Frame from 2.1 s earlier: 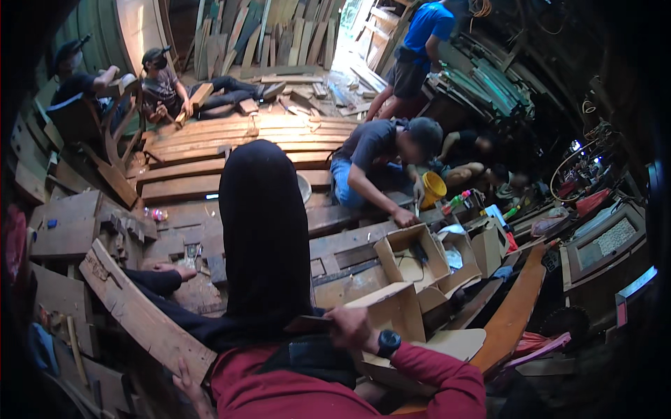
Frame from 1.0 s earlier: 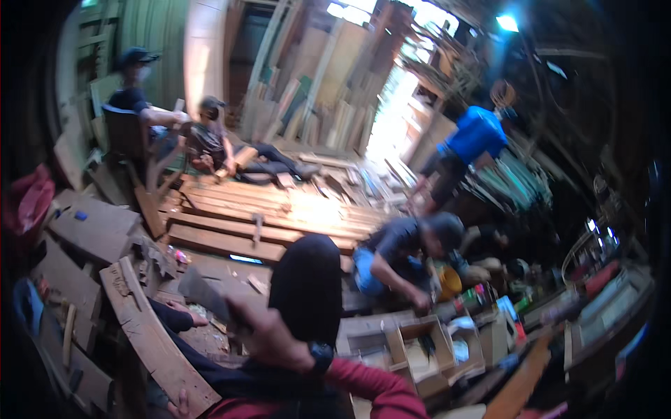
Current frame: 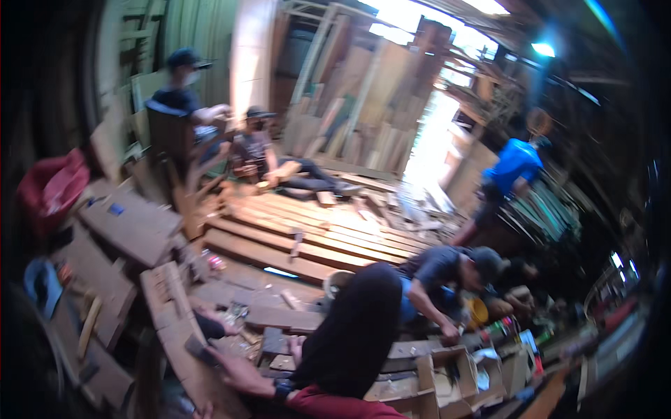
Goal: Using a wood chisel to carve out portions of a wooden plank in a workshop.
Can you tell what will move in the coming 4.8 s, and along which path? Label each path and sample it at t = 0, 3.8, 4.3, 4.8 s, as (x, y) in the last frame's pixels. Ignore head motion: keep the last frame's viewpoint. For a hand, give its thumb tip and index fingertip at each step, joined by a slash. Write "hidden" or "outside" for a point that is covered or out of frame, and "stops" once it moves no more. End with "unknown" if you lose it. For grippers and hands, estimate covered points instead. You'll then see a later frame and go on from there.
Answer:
right hand: (225, 372)/(210, 345) (222, 374)/(231, 369) (220, 373)/(228, 366) (217, 374)/(225, 367)

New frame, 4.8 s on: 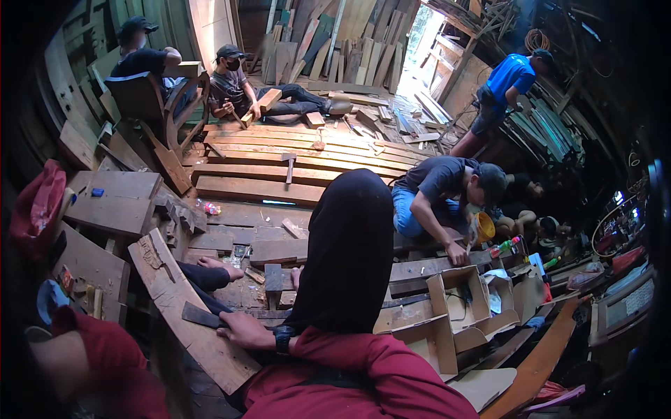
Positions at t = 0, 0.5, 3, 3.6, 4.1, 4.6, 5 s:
curved wooden plank with slot: (189, 316) (189, 316) (189, 316) (189, 316) (189, 316) (187, 322) (203, 311)
wide flat metal chisel: (203, 317) (202, 316) (202, 319) (200, 317) (198, 320) (206, 311) (227, 310)
right hand: (219, 331)/(225, 321) (218, 330)/(223, 320) (219, 333)/(225, 324) (215, 331)/(221, 321) (211, 333)/(219, 325) (220, 324)/(228, 319) (244, 329)/(251, 327)

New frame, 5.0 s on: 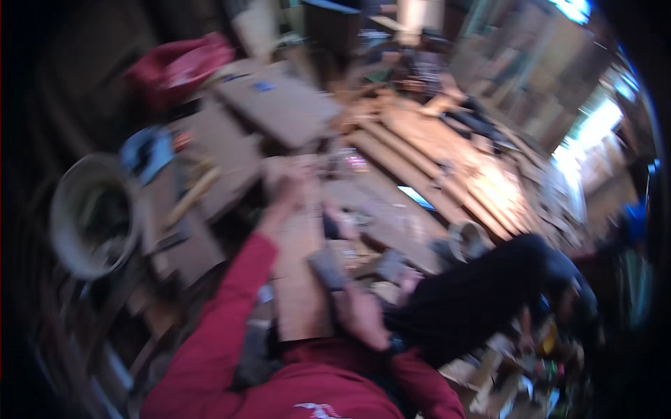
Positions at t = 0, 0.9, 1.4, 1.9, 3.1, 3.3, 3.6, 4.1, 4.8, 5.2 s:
curved wooden plank with slot: (300, 257) (285, 262) (288, 261) (285, 259) stops
wide flat metal chisel: (328, 271) (309, 266) (313, 258) (314, 260) (311, 257) stops
left hand: (299, 178)/(303, 174) (278, 174)/(281, 167) (281, 174)/(285, 170) (277, 173)/(280, 169) stops
right hand: (332, 297)/(338, 298) (316, 282)/(323, 291) (322, 276)/(325, 283) (323, 274)/(325, 282) (318, 277)/(323, 276) stops

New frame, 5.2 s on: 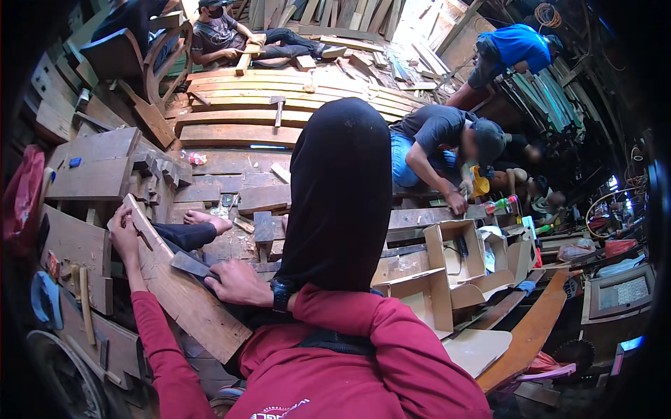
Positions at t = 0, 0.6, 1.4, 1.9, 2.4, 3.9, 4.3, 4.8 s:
right hand: (208, 279)/(216, 277) (207, 279)/(216, 277) (210, 280)/(220, 281) (219, 288)/(216, 274) (219, 284)/(203, 258) (217, 279)/(200, 256) (214, 281)/(195, 259) (212, 281)/(194, 258)

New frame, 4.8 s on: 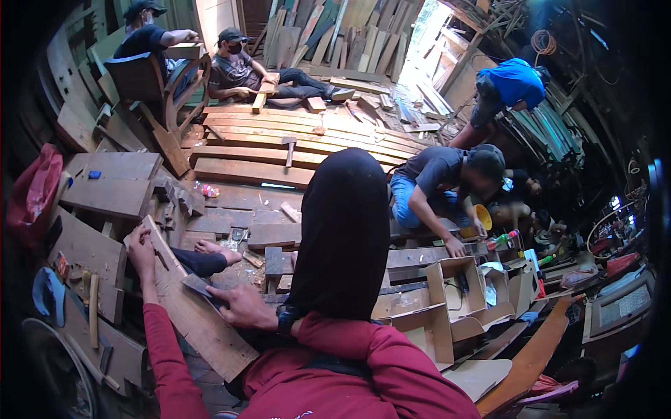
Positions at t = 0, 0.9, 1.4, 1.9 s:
right hand: (224, 307)/(208, 284) (210, 296)/(207, 281) (210, 294)/(205, 280) (214, 290)/(210, 278)

